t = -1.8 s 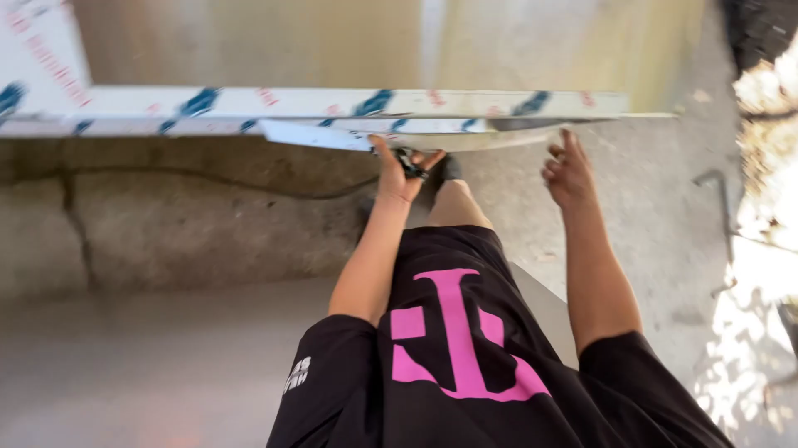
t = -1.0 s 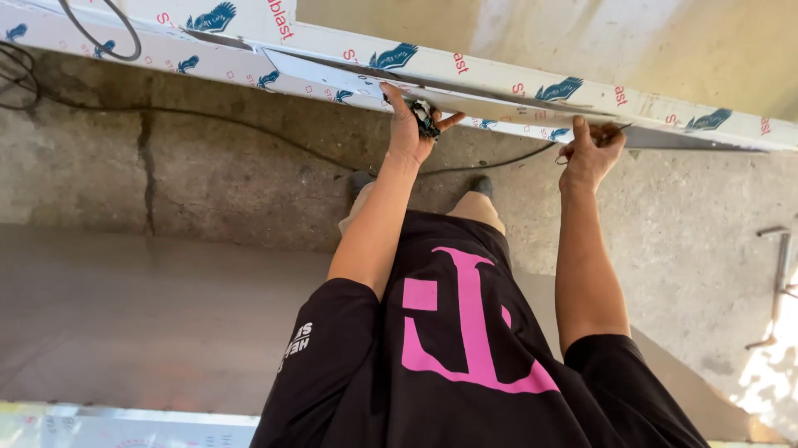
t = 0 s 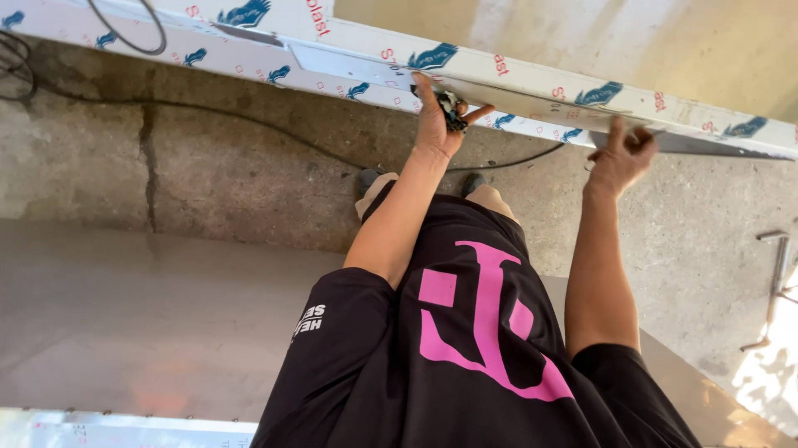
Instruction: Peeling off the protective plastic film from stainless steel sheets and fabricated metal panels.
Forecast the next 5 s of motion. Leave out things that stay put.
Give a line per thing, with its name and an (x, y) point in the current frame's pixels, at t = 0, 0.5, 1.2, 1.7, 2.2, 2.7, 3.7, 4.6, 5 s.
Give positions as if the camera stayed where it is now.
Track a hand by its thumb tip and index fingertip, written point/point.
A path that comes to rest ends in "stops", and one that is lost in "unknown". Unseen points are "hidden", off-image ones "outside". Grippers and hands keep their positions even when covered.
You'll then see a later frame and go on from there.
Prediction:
long film-covered steel strip: (468, 92) (478, 98) (479, 97) (478, 97) (471, 97) (266, 106) outside hidden hidden
metal scriber with loop handle: (598, 152) (352, 88) (339, 74) (479, 127) (620, 181) (588, 183) outside outside outside
crumpled wad of peeled film: (451, 111) (455, 116) (459, 116) (439, 98) (448, 119) (278, 163) outside outside (274, 35)
left hand: (417, 83)/(459, 80) (419, 85)/(443, 88) (428, 86)/(456, 93) (417, 87)/(454, 84) (413, 85)/(448, 91) (223, 91)/(276, 112) outside unknown
right hand: (612, 119)/(633, 130) (344, 94)/(343, 108) (334, 84)/(336, 98) (446, 103)/(444, 115) (620, 165)/(608, 167) (601, 166)/(588, 166) outside (655, 168)/(656, 167) (749, 201)/(749, 199)

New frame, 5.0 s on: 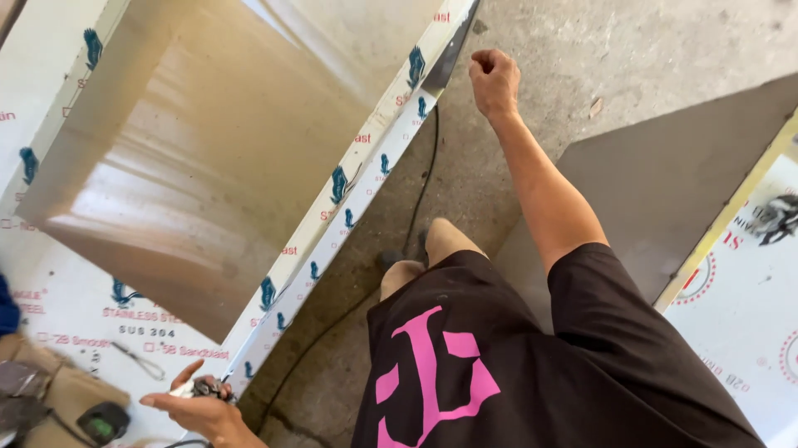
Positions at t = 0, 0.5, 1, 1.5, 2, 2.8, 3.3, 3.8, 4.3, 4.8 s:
crumpled wad of peeled film: (206, 389) (341, 255) (421, 243) (453, 243) (498, 17) outside outside outside (486, 31) (484, 87)
left hand: (149, 387)/(196, 361) (304, 245)/(334, 237) (395, 234)/(410, 228) (437, 235)/(431, 224) outside/(498, 17) outside outside outside outside outside
right hand: (476, 58)/(476, 53) (481, 5)/outside (465, 5)/outside outside outside outside outside outside stops

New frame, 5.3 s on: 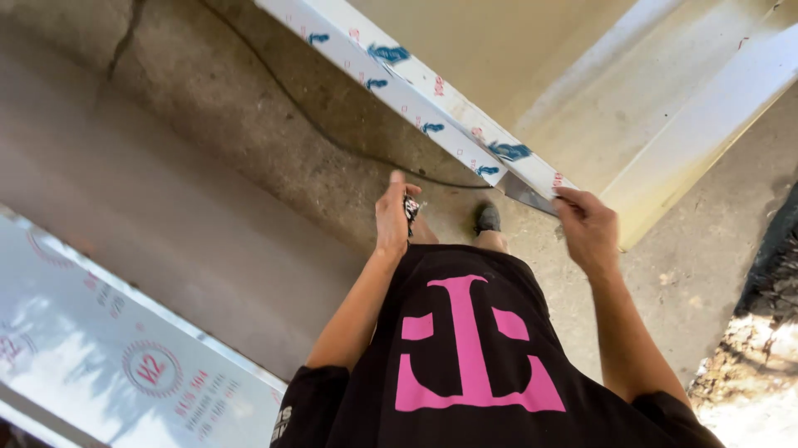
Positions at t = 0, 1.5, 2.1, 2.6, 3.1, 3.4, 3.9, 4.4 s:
crumpled wad of peeled film: (410, 212) outside outside outside outside outside outside outside
left hand: (410, 178)/(414, 185) outside outside outside outside outside outside outside
right hand: (553, 198)/(555, 188) outside outside outside outside outside outside outside

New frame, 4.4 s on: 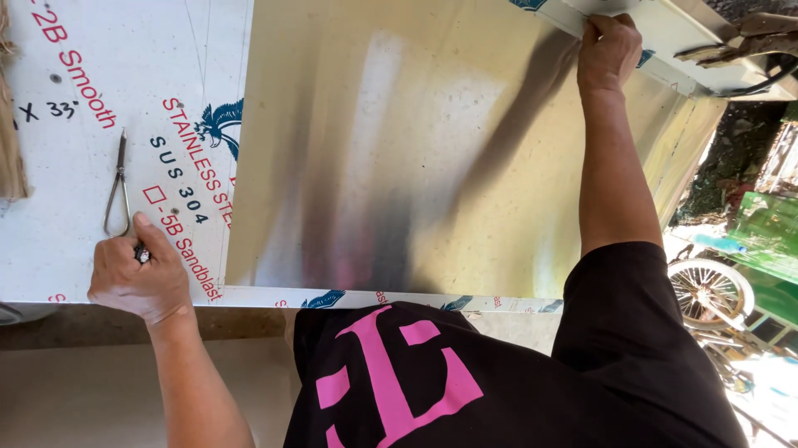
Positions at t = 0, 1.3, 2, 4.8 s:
left hand: (138, 227)/(145, 254) (128, 218)/(135, 250) (124, 223)/(133, 257) (170, 223)/(160, 223)
right hand: (595, 27)/(596, 14) (580, 24)/(585, 15) (589, 22)/(595, 11) (594, 19)/outside

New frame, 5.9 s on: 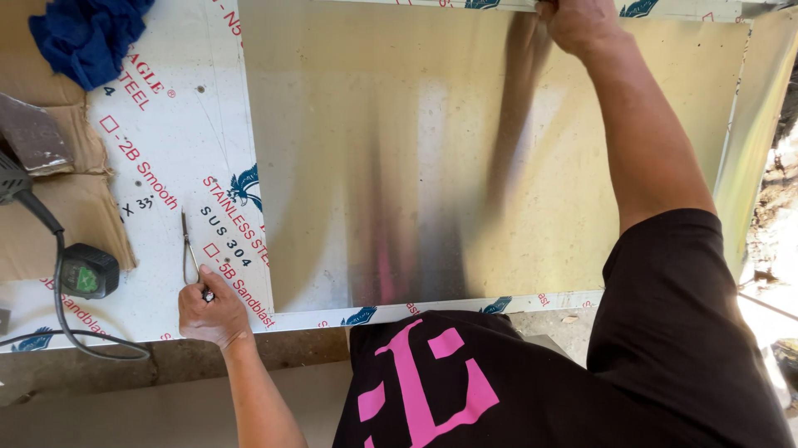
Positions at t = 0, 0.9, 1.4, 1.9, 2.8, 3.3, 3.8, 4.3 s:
crumpled wad of peeled film: (207, 295) (307, 247) (384, 177) (437, 183) stops
narrow dark strip of peeled film: hidden (286, 193) (417, 191) (466, 189) (468, 182) stops
left hand: (201, 267)/(210, 293) (259, 219)/(291, 238) (409, 157)/(404, 184) (459, 160)/(439, 183) (460, 156)/(438, 184) (462, 156)/(439, 183) (459, 157)/(437, 184) (456, 157)/(434, 185)

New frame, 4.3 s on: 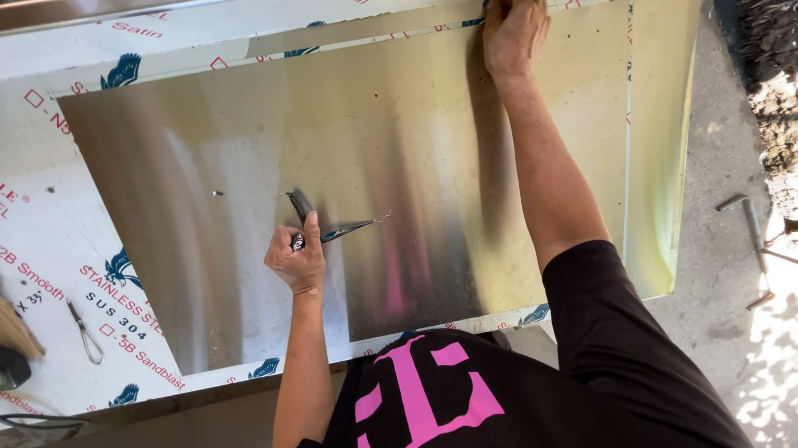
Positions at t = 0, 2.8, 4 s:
right hand: outside/(502, 2) outside outside

